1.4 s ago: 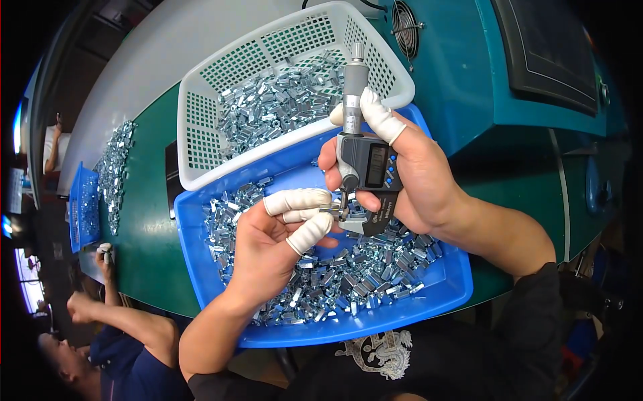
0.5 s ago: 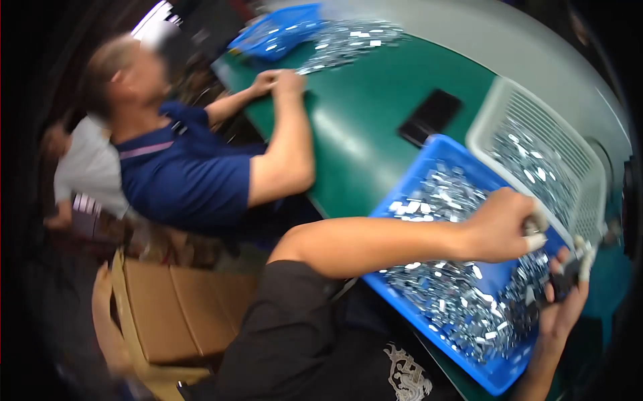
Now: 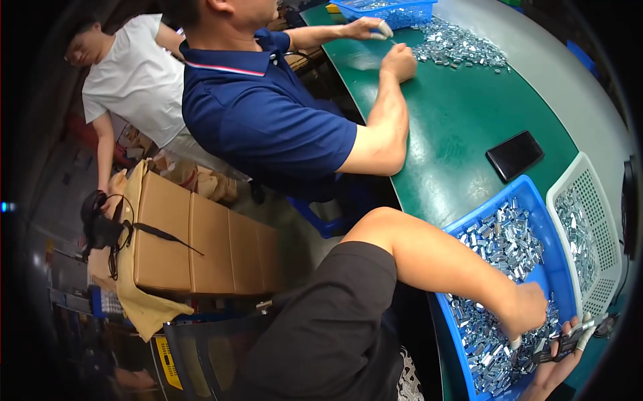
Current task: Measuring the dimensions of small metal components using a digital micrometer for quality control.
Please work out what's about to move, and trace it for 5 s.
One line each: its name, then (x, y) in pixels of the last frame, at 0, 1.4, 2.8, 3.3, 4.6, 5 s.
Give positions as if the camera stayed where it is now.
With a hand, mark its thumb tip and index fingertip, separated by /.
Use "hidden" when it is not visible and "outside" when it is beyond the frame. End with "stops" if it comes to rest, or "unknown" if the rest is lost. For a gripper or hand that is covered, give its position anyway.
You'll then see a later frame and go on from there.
digital micrometer: (568, 343) (565, 333) (565, 335) (567, 336) (576, 281) (576, 282)
left hand: (514, 335)/(521, 321) (490, 332)/(503, 330) (538, 326)/(545, 320) (537, 325)/(544, 321) (500, 313)/(510, 297) (496, 306)/(504, 297)
right hand: (585, 330)/(586, 313) (593, 325)/(581, 304) (591, 331)/(584, 304) (592, 328)/(580, 315) (593, 286)/(580, 273) (592, 276)/(582, 265)

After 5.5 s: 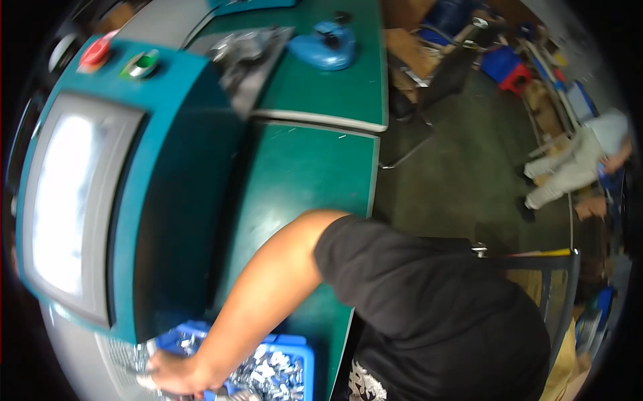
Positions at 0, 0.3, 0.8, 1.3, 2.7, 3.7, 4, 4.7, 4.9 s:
digital micrometer: (166, 389) (183, 373) (180, 374) (182, 377) (181, 375) (181, 373) (181, 372) (181, 379) (182, 380)
left hand: (251, 400)/(243, 396) (240, 396)/(228, 397) outside/(211, 392) outside/(212, 391) (213, 400)/(200, 398) (221, 398)/(205, 387) (219, 398)/(209, 388) (225, 399)/(210, 389) (227, 398)/(213, 390)
right hand: (141, 379)/(160, 387) (146, 360)/(165, 373) (139, 353)/(158, 373) (142, 357)/(158, 375) (140, 357)/(158, 373) (138, 351)/(158, 368) (137, 349)/(156, 367) (139, 356)/(161, 373) (140, 358)/(162, 376)

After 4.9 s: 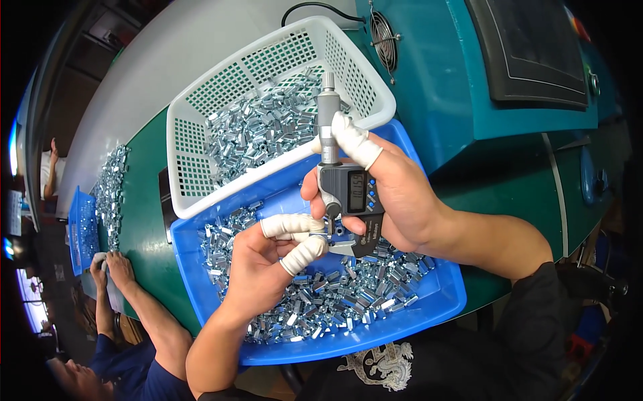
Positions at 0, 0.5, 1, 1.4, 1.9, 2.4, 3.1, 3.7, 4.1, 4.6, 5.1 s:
digital micrometer: (344, 187) (346, 182) (372, 175) (373, 159) (377, 162) (353, 176) (347, 186) stops
small metal hex spacer: hidden hidden hidden (325, 197) hidden hidden (323, 234) (322, 234) (324, 237) (317, 235) (242, 186)
left hand: (318, 248)/(315, 225) (228, 189)/(204, 163) (339, 232)/(332, 222) (327, 209)/(321, 198) (341, 216)/(338, 203) (335, 241)/(335, 222) (317, 244)/(317, 222) (318, 245)/(317, 222) (318, 246)/(316, 223) (313, 247)/(311, 222) (251, 206)/(233, 176)
right hand: (349, 115)/(317, 155) (348, 110)/(308, 146) (362, 113)/(337, 129) (367, 108)/(339, 120) (371, 107)/(336, 120) (362, 108)/(319, 135) (347, 115)/(309, 147) (354, 112)/(307, 141) (350, 113)/(318, 154) (341, 117)/(310, 150) (346, 121)/(308, 151)

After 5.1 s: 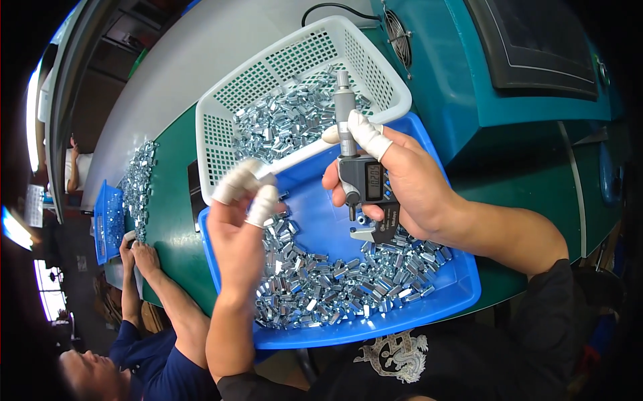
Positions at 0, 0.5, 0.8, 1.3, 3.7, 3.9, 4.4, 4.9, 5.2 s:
left hand: (275, 195)/(258, 168) (342, 220)/(337, 201) (340, 223)/(336, 211) (335, 228)/(333, 204) (335, 209)/(335, 193) (332, 216)/(329, 194) (333, 223)/(333, 201) stops
right hand: (361, 115)/(328, 143) (366, 104)/(329, 140) (371, 102)/(333, 140) (373, 101)/(328, 132) (373, 106)/(344, 137) (377, 101)/(336, 129) (376, 104)/(332, 124) (370, 103)/(336, 131) (371, 103)/(338, 136)

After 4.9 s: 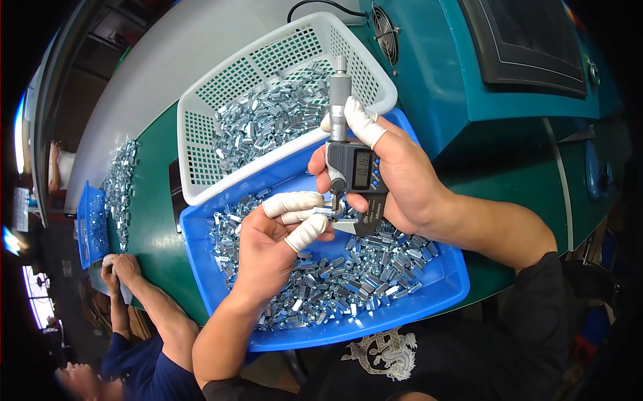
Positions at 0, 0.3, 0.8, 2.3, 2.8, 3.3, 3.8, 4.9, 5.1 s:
small metal hex spacer: (325, 212) (324, 213) (304, 201) hidden hidden hidden hidden hidden hidden
small metal hex spacer: hidden hidden hidden hidden hidden hidden hidden (314, 231) (313, 218)
left hand: (320, 221)/(319, 199) (321, 221)/(319, 200) (296, 209)/(289, 193) (315, 225)/(313, 205) (317, 226)/(318, 205) (318, 227)/(319, 207) (317, 230)/(315, 212) (308, 225)/(308, 221) (305, 225)/(311, 213)
right hand: (358, 99)/(323, 128) (359, 99)/(325, 132) (353, 103)/(320, 139) (354, 102)/(314, 128) (357, 104)/(314, 128) (354, 102)/(326, 136) (349, 106)/(315, 139) stops

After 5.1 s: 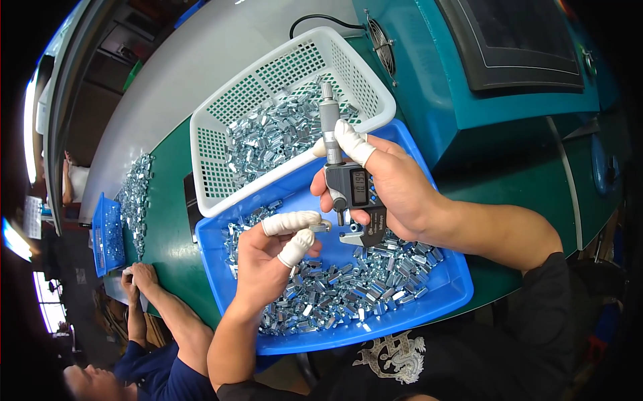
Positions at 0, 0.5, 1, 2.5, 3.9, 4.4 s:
digital micrometer: (347, 184) (349, 181) (349, 182) (349, 184) (375, 169) (373, 181)
left hand: (313, 234)/(318, 222) (322, 234)/(323, 217) (324, 235)/(327, 220) (364, 291)/(359, 261) (313, 268)/(336, 249) (402, 263)/(415, 252)
right hand: (347, 120)/(320, 155) (351, 118)/(319, 150) (353, 120)/(318, 147) (349, 120)/(319, 152) (374, 88)/(360, 159) (396, 91)/(355, 138)

